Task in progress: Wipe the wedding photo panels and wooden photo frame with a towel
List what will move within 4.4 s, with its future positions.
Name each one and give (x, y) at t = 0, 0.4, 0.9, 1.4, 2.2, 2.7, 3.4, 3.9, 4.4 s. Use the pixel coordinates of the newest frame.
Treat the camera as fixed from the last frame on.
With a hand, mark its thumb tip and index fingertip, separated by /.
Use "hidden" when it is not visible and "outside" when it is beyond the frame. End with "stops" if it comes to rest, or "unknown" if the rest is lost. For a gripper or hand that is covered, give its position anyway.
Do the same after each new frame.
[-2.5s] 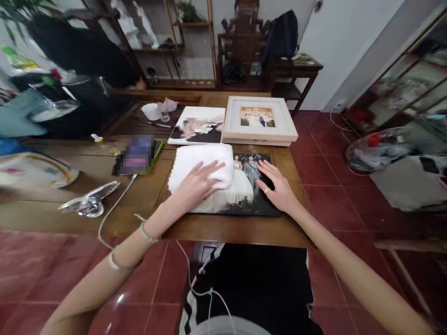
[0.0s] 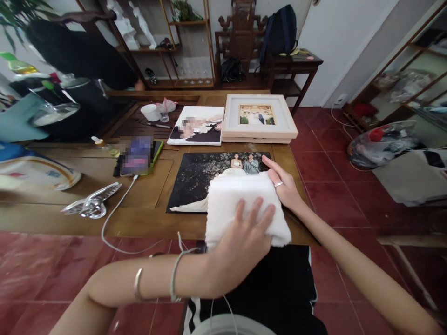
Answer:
white folded towel: (246, 209) (221, 174) (250, 157) (186, 173) (181, 178) (184, 165) (175, 215) (187, 156) (181, 180)
left hand: (265, 238)/(265, 233) (227, 189)/(242, 189) (253, 169)/(265, 175) (189, 192)/(205, 190) (188, 199)/(200, 200) (189, 181)/(203, 178) (165, 242)/(176, 263) (189, 174)/(200, 177) (182, 199)/(187, 208)
right hand: (269, 169)/(262, 157) (260, 177)/(252, 172) (261, 178)/(253, 169) (259, 177)/(252, 170) (257, 176)/(255, 169) (256, 177)/(252, 165) (253, 182)/(249, 164) stops

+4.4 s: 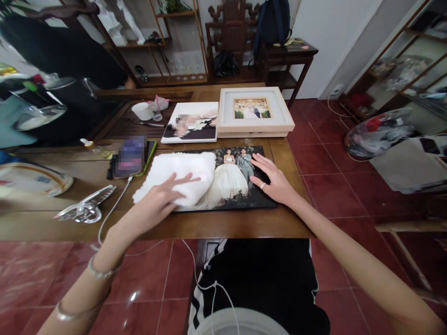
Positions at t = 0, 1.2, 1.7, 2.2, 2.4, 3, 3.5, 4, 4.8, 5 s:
white folded towel: (177, 179) (190, 182) (195, 183) (202, 159) (212, 191) (207, 162) (217, 171) (217, 189) (236, 198) (227, 214)
left hand: (179, 198)/(185, 208) (196, 202)/(203, 211) (199, 201)/(208, 209) (209, 176)/(218, 178) (220, 214)/(225, 222) (216, 177)/(226, 177) (225, 191)/(236, 192) (230, 209)/(239, 213) (251, 227)/(257, 227) (237, 239)/(251, 240)
right hand: (251, 178)/(246, 160) (250, 178)/(246, 160) (250, 178)/(247, 160) (250, 178)/(246, 161) (251, 178)/(246, 160) (252, 175)/(246, 160) (252, 176)/(246, 161) (252, 175)/(246, 160) (261, 165)/(252, 154) (254, 171)/(246, 161)

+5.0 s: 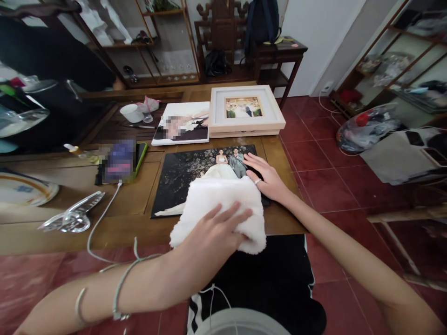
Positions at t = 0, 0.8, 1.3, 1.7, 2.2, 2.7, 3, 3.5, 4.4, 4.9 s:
white folded towel: (221, 214) (229, 148) (191, 162) (178, 156) (188, 216) (178, 149) (175, 163) (172, 168) (167, 178) (180, 191)
left hand: (232, 239)/(246, 239) (237, 159)/(246, 163) (193, 182)/(205, 182) (181, 174)/(190, 177) (177, 243)/(185, 260) (181, 164)/(189, 166) (177, 182)/(186, 186) unknown

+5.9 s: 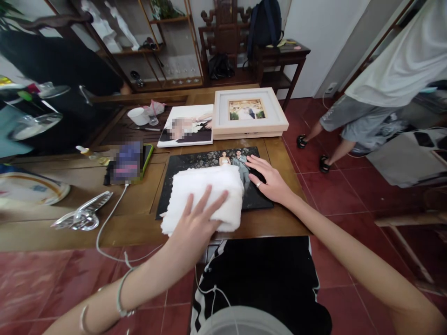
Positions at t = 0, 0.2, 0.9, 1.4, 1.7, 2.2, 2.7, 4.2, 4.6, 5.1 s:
white folded towel: (204, 198) (204, 179) (222, 204) (228, 165) (236, 212) (232, 165) (230, 150) (172, 196) (167, 161) (164, 186)
left hand: (207, 223)/(219, 227) (208, 198)/(224, 196) (235, 230)/(241, 230) (238, 183)/(250, 178) (254, 240)/(258, 236) (219, 180)/(233, 184) (235, 160)/(245, 163) (167, 224)/(180, 225) (172, 179)/(184, 178) (172, 212)/(177, 219)
right hand: (249, 175)/(241, 163) (249, 175)/(241, 164) (252, 173)/(241, 163) (260, 164)/(252, 151) (255, 167)/(246, 158) (252, 173)/(241, 165) (252, 173)/(240, 165) (249, 174)/(242, 158) stops

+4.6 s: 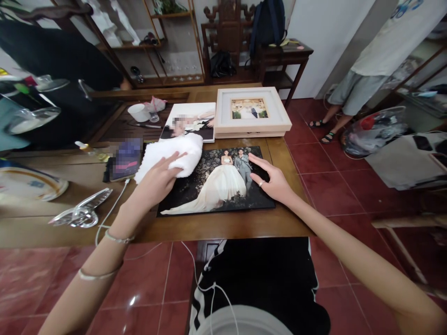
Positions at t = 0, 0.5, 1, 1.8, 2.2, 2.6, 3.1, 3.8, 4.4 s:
white folded towel: (169, 158) (166, 184) (169, 191) (174, 199) (178, 176) (189, 177) (202, 181) (212, 203) (218, 163)
left hand: (174, 177)/(185, 176) (173, 211)/(178, 217) (173, 214)/(182, 216) (184, 221)/(186, 230) (186, 194)/(196, 193) (197, 195)/(209, 197) (206, 201)/(223, 203) (227, 230)/(226, 233) (228, 179)/(241, 175)
right hand: (252, 174)/(247, 156) (252, 174)/(246, 157) (252, 173)/(245, 158) (251, 173)/(243, 163) (251, 174)/(243, 163) (251, 174)/(243, 163) (251, 173)/(243, 163) (251, 174)/(242, 164) (254, 171)/(247, 157)

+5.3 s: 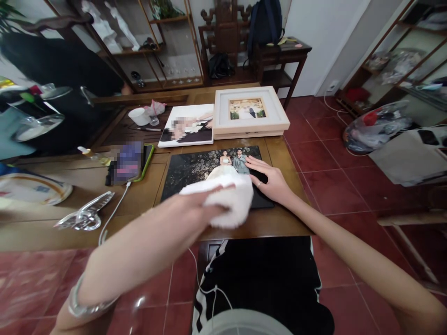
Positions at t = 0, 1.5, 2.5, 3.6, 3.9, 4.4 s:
white folded towel: hidden (174, 159) (173, 162) (196, 158) (204, 180) (213, 180)

